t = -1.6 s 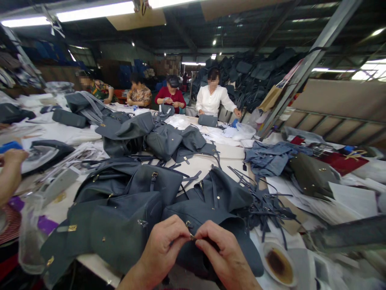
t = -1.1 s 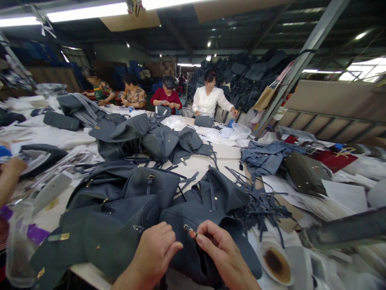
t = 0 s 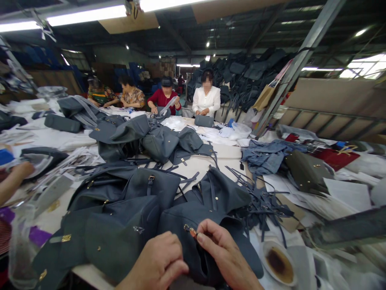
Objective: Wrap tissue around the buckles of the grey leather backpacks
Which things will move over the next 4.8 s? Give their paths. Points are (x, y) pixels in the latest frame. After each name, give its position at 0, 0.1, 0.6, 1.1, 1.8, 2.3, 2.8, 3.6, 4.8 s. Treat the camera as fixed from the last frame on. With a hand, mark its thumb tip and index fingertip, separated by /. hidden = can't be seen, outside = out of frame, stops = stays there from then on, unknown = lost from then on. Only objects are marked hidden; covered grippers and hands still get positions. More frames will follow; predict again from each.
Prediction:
grey leather backpack with gold buckle: (205, 240) (205, 241) (203, 242) (214, 235) (214, 242) (206, 237) (223, 252) (222, 250) (216, 263)
left hand: (186, 261)/(180, 273) (182, 248)/(185, 248) (198, 264)/(211, 251) (201, 219)/(208, 216) unknown
right hand: (196, 233)/(201, 243) (196, 234)/(200, 242) (198, 220)/(199, 222) (261, 257)/(258, 270) (254, 250)/(243, 243) outside/(230, 257) (256, 250)/(240, 234) (236, 249)/(218, 221) (226, 254)/(210, 221)

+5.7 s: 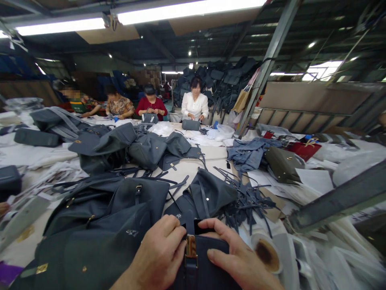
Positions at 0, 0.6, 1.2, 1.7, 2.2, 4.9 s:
grey leather backpack with gold buckle: (196, 264) (197, 265) (196, 268) (197, 274) (186, 270) (123, 191)
left hand: (182, 240)/(190, 242) (179, 234)/(184, 243) (178, 239)/(185, 246) (177, 249)/(183, 260) (151, 244)/(150, 258) unknown
right hand: (212, 259)/(200, 229) (210, 260)/(195, 233) (206, 264)/(196, 240) (203, 274)/(193, 251) (204, 267)/(198, 241) (202, 194)/(200, 194)

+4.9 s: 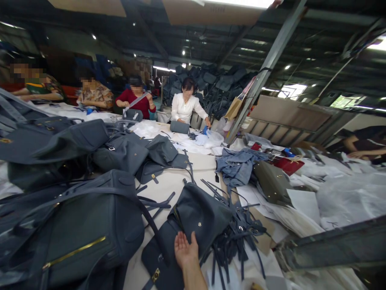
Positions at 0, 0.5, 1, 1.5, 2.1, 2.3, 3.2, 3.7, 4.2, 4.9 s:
grey leather backpack with gold buckle: (196, 222) (205, 215) (186, 271) outside outside outside outside outside outside outside
right hand: (187, 225)/(185, 223) (216, 213)/(212, 209) (208, 289)/(186, 284) outside outside outside outside outside outside outside

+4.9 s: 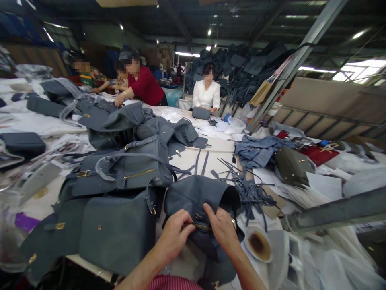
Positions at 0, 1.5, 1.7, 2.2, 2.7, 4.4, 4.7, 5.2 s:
grey leather backpack with gold buckle: (202, 213) (199, 217) (199, 217) (200, 217) (198, 218) (203, 243) (198, 225) (189, 240)
left hand: (191, 228)/(191, 231) (174, 218)/(177, 229) (164, 212)/(163, 225) (173, 226)/(172, 236) (166, 240)/(167, 249) (179, 210)/(179, 214) (158, 228)/(172, 209) (173, 215)/(178, 209)
right hand: (206, 203)/(203, 211) (178, 231)/(181, 243) (180, 227)/(182, 242) (180, 231)/(182, 246) (178, 230)/(180, 246) (219, 243)/(212, 238) (218, 221)/(214, 219) (221, 238)/(207, 234)

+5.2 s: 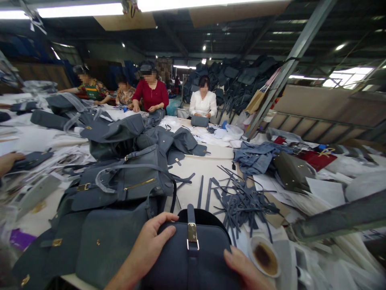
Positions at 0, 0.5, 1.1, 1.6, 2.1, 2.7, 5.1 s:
grey leather backpack with gold buckle: (190, 254) (197, 254) (196, 270) (199, 274) (201, 272) (200, 275) (176, 210)
left hand: (174, 227)/(178, 221) (196, 238)/(185, 228) (193, 259)/(192, 261) (181, 259)/(189, 255) (189, 257)/(193, 269) (185, 259)/(188, 275) unknown
right hand: (223, 250)/(209, 247) (211, 237)/(203, 230) (211, 257)/(203, 249) (198, 256)/(198, 256) (200, 265)/(194, 255) (199, 264)/(196, 244) (231, 195)/(233, 194)

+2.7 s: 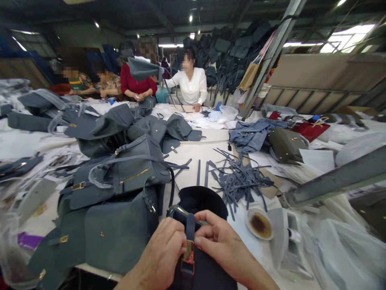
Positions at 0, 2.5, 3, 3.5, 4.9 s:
grey leather backpack with gold buckle: (202, 248) (177, 195) stops
grey leather tag strap: hidden hidden (238, 171) (191, 202) (184, 230)
right hand: (195, 243)/(192, 225) (227, 175)/(229, 174) (239, 164)/(237, 166) unknown

